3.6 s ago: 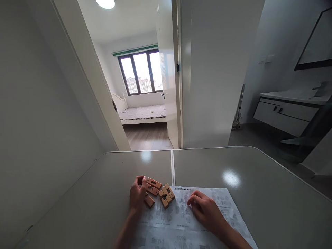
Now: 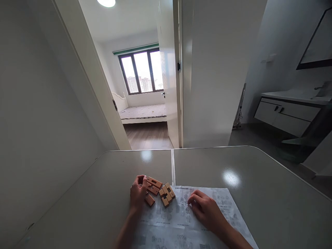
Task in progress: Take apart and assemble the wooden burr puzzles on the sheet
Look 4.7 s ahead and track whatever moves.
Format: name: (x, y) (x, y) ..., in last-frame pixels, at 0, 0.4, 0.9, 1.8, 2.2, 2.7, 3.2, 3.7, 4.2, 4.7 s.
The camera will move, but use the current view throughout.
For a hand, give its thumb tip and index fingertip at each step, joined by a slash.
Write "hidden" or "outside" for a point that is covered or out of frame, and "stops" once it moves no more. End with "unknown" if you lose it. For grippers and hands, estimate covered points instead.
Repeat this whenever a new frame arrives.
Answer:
left hand: (147, 176)/(147, 178) (147, 176)/(147, 179) (147, 176)/(147, 178) (158, 182)/(155, 179) (159, 183)/(156, 179) (160, 183)/(156, 180) (158, 182)/(156, 180) (160, 186)/(156, 179) (159, 185)/(153, 178) (159, 184)/(151, 178)

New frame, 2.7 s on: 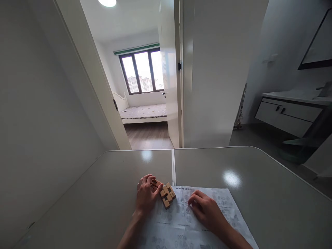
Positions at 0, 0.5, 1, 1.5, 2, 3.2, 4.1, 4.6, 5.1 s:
left hand: (160, 183)/(157, 180) (158, 182)/(156, 180) (160, 186)/(156, 179) (159, 185)/(153, 178) stops

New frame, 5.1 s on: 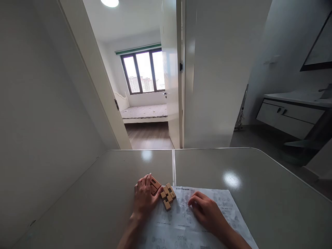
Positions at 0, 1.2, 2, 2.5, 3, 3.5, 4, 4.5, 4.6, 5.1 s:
flat reddish wooden piece with slot: (155, 183) (156, 181) (156, 181) (154, 180) (144, 208) (165, 233) (191, 234) (202, 218) (201, 216) (196, 211)
flat reddish notched wooden piece: (154, 190) (154, 188) (153, 188) (152, 187) (140, 217) hidden hidden hidden hidden (188, 212)
left hand: (160, 186)/(152, 175) (162, 184)/(154, 174) (161, 187)/(155, 176) (157, 183)/(150, 175) (147, 214)/(141, 198) (166, 246)/(162, 217) outside/(190, 218) (206, 233)/(203, 210) (207, 230)/(203, 207) (196, 228)/(193, 201)
right hand: (194, 205)/(189, 208) (195, 206)/(190, 209) (195, 205)/(190, 209) (195, 205)/(190, 209) (195, 205)/(190, 209) (194, 204)/(190, 208) (195, 205)/(190, 208) (197, 197)/(193, 197) (198, 196)/(194, 197) (197, 199)/(193, 200)

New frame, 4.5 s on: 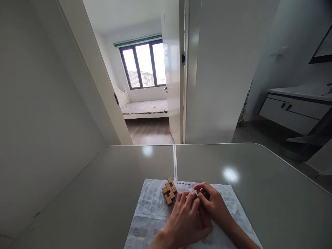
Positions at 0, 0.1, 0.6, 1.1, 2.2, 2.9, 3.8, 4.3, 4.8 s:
flat reddish wooden piece with slot: (203, 212) (202, 210) (197, 205) (196, 205) (197, 204) (195, 194) (195, 186) stops
flat reddish notched wooden piece: hidden hidden hidden (180, 207) (177, 205) (177, 198) (188, 195) (189, 197) (190, 197)
light wooden burr puzzle blocks: (170, 191) (170, 191) (163, 191) (160, 190) stops
left hand: (207, 226)/(205, 204) (207, 224)/(205, 202) (196, 221)/(194, 196) (188, 226)/(185, 190) (182, 219)/(185, 194) (176, 205)/(174, 202) (184, 198)/(184, 209) (187, 201)/(187, 210) (188, 201)/(188, 211)
right hand: (198, 192)/(194, 192) (199, 191)/(195, 191) (198, 194)/(194, 194) (198, 194)/(193, 193) (195, 196)/(194, 189) (196, 197)/(194, 189) (201, 183)/(191, 185) (200, 185)/(187, 183) (201, 189)/(189, 180)

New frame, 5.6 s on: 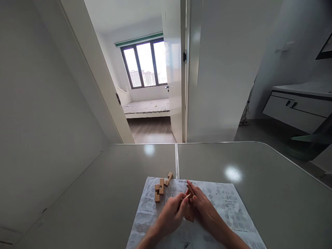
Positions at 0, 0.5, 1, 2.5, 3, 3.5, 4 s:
flat reddish wooden piece with slot: (190, 190) (188, 184) (185, 186) (183, 189) (176, 182) (175, 181) (177, 184)
flat reddish notched wooden piece: (190, 212) (190, 212) (190, 212) (190, 212) (188, 205) (191, 200) (194, 190)
flat reddish notched wooden piece: (188, 198) (182, 189) (188, 186) (186, 184) (177, 177) (175, 176) (179, 178)
left hand: (190, 198)/(188, 210) (183, 191)/(186, 197) (184, 191)/(186, 196) (182, 190)/(186, 193) (176, 184)/(180, 187) (175, 183)/(181, 185) (180, 186)/(183, 188)
right hand: (195, 195)/(187, 182) (194, 195)/(187, 181) (192, 199)/(184, 183) (191, 201)/(186, 191) (187, 218)/(186, 188) (189, 211)/(188, 188) (199, 191)/(192, 181)

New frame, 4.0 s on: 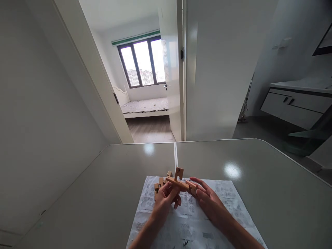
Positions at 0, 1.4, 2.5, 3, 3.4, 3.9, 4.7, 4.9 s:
flat reddish wooden piece with slot: (175, 183) (181, 189) (195, 178) (208, 172) stops
flat reddish notched wooden piece: (191, 189) (193, 191) (204, 182) (215, 176) (215, 176) (215, 176) (212, 175) (212, 175)
flat reddish notched wooden piece: (178, 177) (186, 183) (199, 178) (210, 170) stops
left hand: (179, 185)/(182, 187) (186, 194)/(189, 201) (190, 204)/(192, 205) (190, 205)/(193, 208) (190, 205)/(193, 209) (189, 205)/(193, 209) (189, 201)/(192, 206) (181, 194)/(184, 192)
right hand: (197, 189)/(190, 179) (191, 197)/(190, 181) (198, 185)/(200, 172) (206, 174)/(213, 166) (207, 174)/(215, 167) (208, 173)/(215, 169) (210, 174)/(216, 166) (206, 183)/(205, 181)

